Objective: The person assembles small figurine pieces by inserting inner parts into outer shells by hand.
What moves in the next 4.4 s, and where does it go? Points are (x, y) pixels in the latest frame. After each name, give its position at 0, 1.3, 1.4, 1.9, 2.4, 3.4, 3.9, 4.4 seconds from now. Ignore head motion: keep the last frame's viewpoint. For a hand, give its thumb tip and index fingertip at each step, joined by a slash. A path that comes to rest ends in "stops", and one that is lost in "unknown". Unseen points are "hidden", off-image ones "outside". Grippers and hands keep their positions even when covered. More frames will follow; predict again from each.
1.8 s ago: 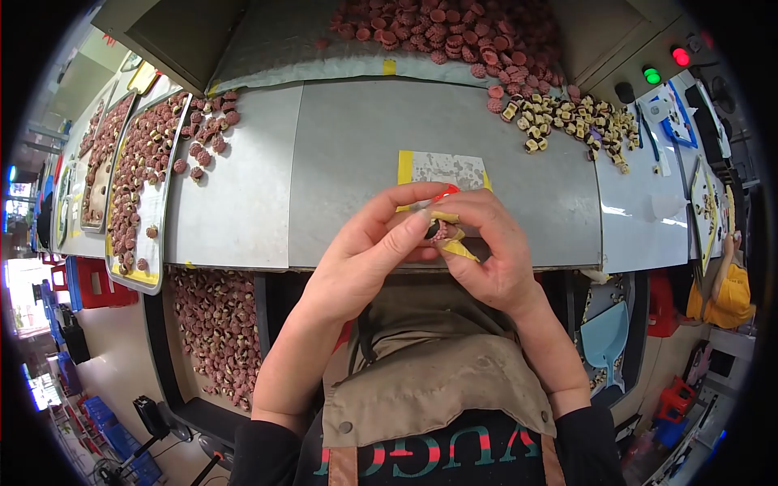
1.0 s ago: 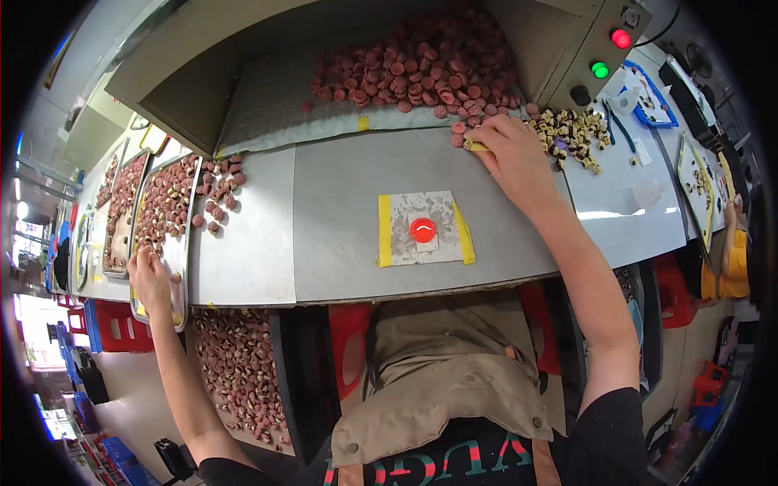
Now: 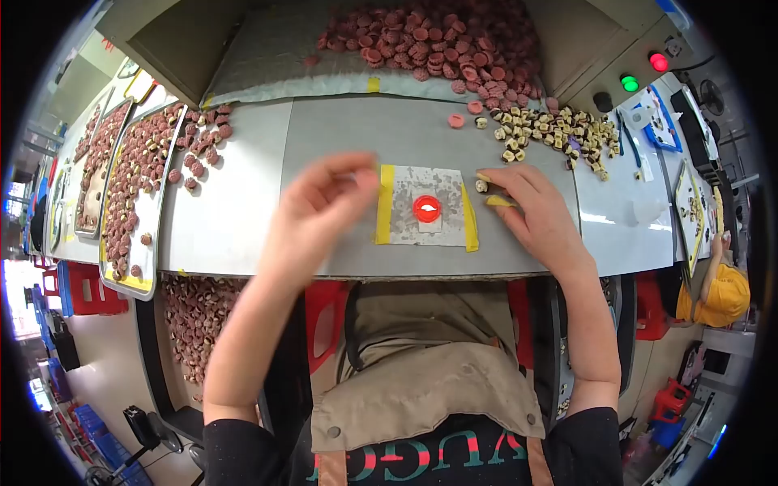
pink ribbed shell: (366, 179) (386, 214) (385, 214) (382, 210) (390, 213) (422, 237) (416, 243) hidden
cream and brown figurine head: (481, 186) (421, 207) (422, 208) (390, 211) (398, 215) (409, 233) (407, 241) hidden
left hand: (369, 189)/(370, 159) (373, 218)/(383, 193) (370, 215)/(383, 192) (365, 210)/(386, 192) (379, 219)/(389, 194) (400, 222)/(407, 193) (399, 228)/(411, 202) (122, 225)/(116, 216)
right hand: (499, 207)/(491, 179) (444, 217)/(433, 205) (446, 217)/(434, 202) (417, 221)/(403, 198) (408, 233)/(408, 205) (420, 257)/(419, 216) (424, 261)/(413, 230) (493, 138)/(488, 114)

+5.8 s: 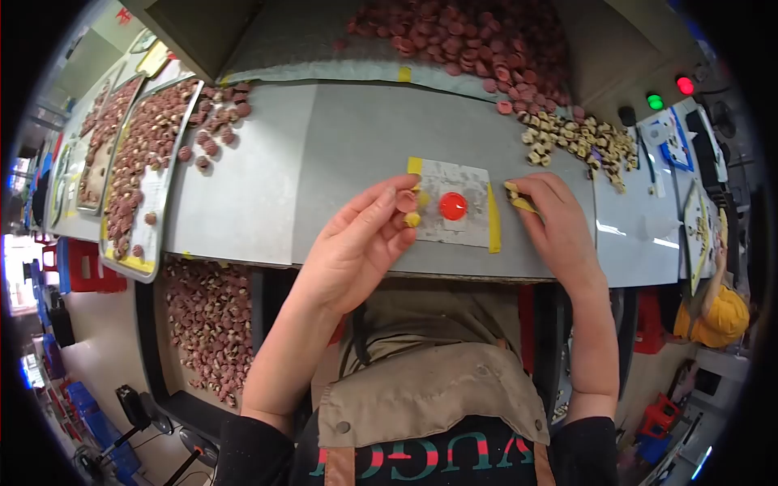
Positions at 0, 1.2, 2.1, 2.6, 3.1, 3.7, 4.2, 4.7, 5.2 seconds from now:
pink ribbed shell: (406, 200) (408, 202) (420, 208) (426, 211) (452, 233) (446, 246) (451, 242) hidden hidden
cream and brown figurine head: (512, 192) (468, 205) (454, 207) (432, 214) (457, 241) (449, 240) (443, 239) hidden hidden
left hand: (381, 196)/(406, 176) (384, 209)/(402, 182) (403, 210)/(418, 191) (407, 211)/(425, 194) (436, 231)/(437, 189) (453, 240)/(457, 206) (437, 225)/(449, 201) (134, 190)/(133, 179) (370, 60)/(360, 42)
right hand: (521, 209)/(517, 184) (485, 222)/(480, 197) (469, 220)/(463, 197) (446, 226)/(443, 202) (440, 251)/(453, 217) (437, 268)/(448, 230) (458, 256)/(449, 225) (539, 186)/(542, 159) (529, 185)/(534, 162)

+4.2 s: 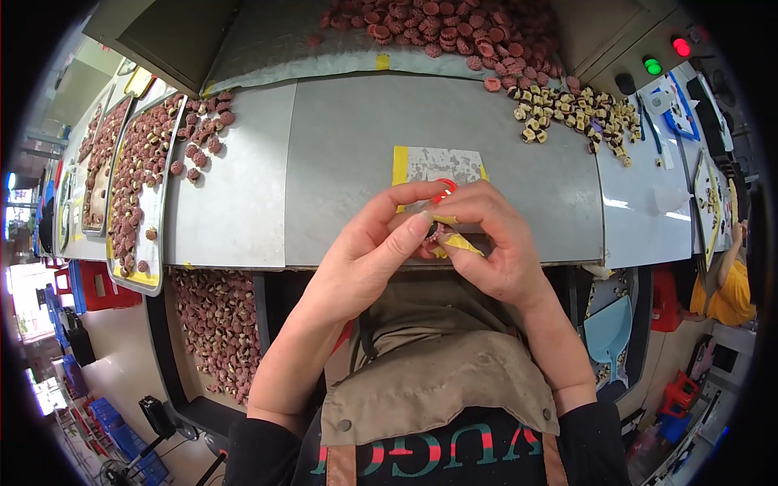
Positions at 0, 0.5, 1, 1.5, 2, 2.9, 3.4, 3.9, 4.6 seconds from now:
cream and brown figurine head: hidden (533, 131) (521, 140) (507, 159) (504, 158) (493, 166) hidden hidden hidden
left hand: (421, 216)/(437, 189) (133, 209)/(131, 198) (342, 53)/(331, 35) (318, 52)/(313, 41) (374, 192)/(383, 168) (360, 194)/(378, 161) (365, 203)/(388, 176) (381, 221)/(399, 196) outside
right hand: (450, 247)/(436, 214) (536, 164)/(536, 135) (525, 164)/(528, 139) (511, 175)/(507, 148) (512, 171)/(507, 148) (512, 182)/(501, 157) (454, 207)/(435, 185) (452, 200)/(443, 186) (461, 207)/(443, 187)

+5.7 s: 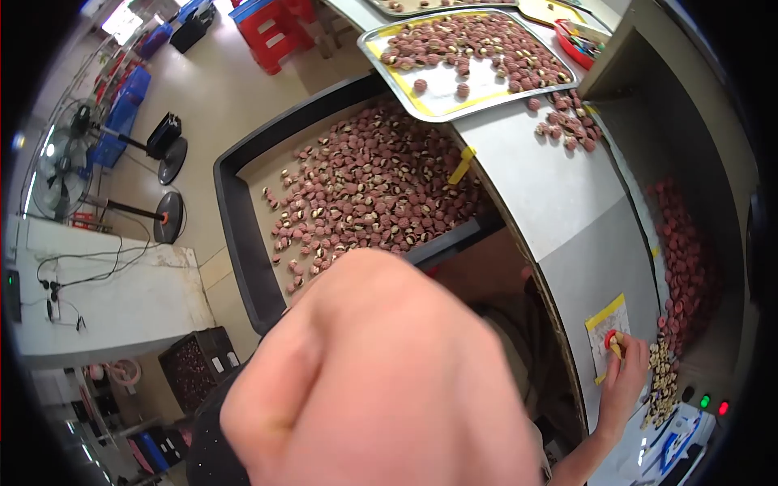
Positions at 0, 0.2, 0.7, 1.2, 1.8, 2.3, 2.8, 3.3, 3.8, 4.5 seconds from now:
pink ribbed shell: hidden (534, 407) hidden hidden hidden (623, 336) (624, 337) (620, 355) (611, 375) (616, 369)
cream and brown figurine head: hidden hidden hidden hidden hidden (624, 347) (626, 341) (619, 360) (608, 379) (614, 366)
left hand: (228, 477)/outside (477, 430)/(650, 376) (617, 315)/(627, 306) (617, 330)/(628, 315) (629, 325)/(635, 317) (622, 325)/(625, 322) (622, 329)/(626, 329) (620, 354)/(626, 340) (621, 366)/(629, 343) (628, 364)/(626, 355)
right hand: (615, 356)/(621, 341) (614, 356)/(622, 342) (616, 354)/(622, 342) (617, 355)/(623, 343) (617, 355)/(622, 350) (622, 361)/(631, 349) (622, 358)/(639, 343) (609, 367)/(633, 359) (591, 376)/(612, 368) (604, 380)/(620, 361)

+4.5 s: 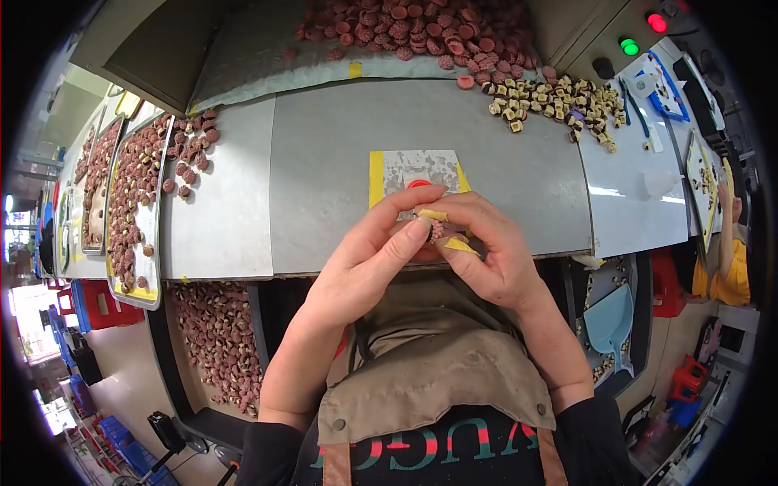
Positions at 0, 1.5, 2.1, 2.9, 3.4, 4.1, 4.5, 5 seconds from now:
pink ribbed shell: hidden hidden (354, 179) (366, 200) stops
cream and brown figurine head: hidden (523, 125) (504, 162) (509, 169) (491, 165) (425, 191) (410, 198) (412, 198)
left hand: (423, 222)/(438, 191) (315, 61)/(307, 51) (330, 180)/(352, 158) (343, 204)/(364, 175) (340, 204)/(365, 175) (340, 205)/(364, 175) (335, 202)/(357, 175) (344, 206)/(361, 171)
right hand: (446, 251)/(431, 214) (522, 138)/(527, 114) (517, 177)/(512, 154) (520, 179)/(512, 159) (510, 170)/(509, 153) (449, 204)/(433, 181) (435, 210)/(418, 192) (435, 210)/(421, 192)

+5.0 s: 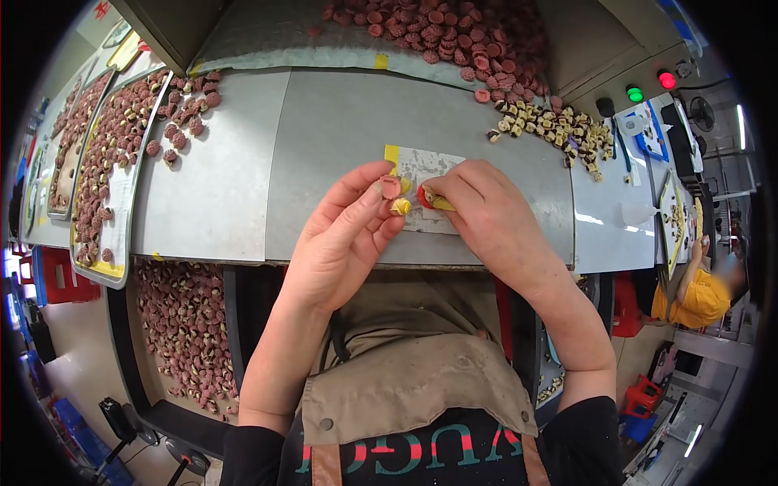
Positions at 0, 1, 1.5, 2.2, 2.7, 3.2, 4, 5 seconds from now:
pink ribbed shell: (389, 187) (402, 190) (402, 204) (425, 217) (442, 217) (441, 220) hidden hidden
cream and brown figurine head: (429, 197) (410, 190) (409, 204) (427, 225) (442, 226) (443, 230) hidden hidden
cream and brown figurine head: (492, 135) (492, 135) (492, 135) (492, 135) (492, 135) (492, 135) (492, 135) (498, 180)
left hand: (369, 195)/(384, 162) (380, 183)/(403, 172) (377, 177)/(404, 189) (408, 193)/(428, 210) (424, 205)/(436, 220) (428, 218)/(442, 223) (298, 201)/(307, 185) (332, 35)/(328, 22)
right hand: (450, 212)/(439, 192) (432, 210)/(423, 177) (432, 219)/(424, 193) (427, 243)/(427, 201) (424, 242)/(439, 206) (425, 243)/(437, 209) (459, 196)/(462, 159) (496, 191)/(505, 165)

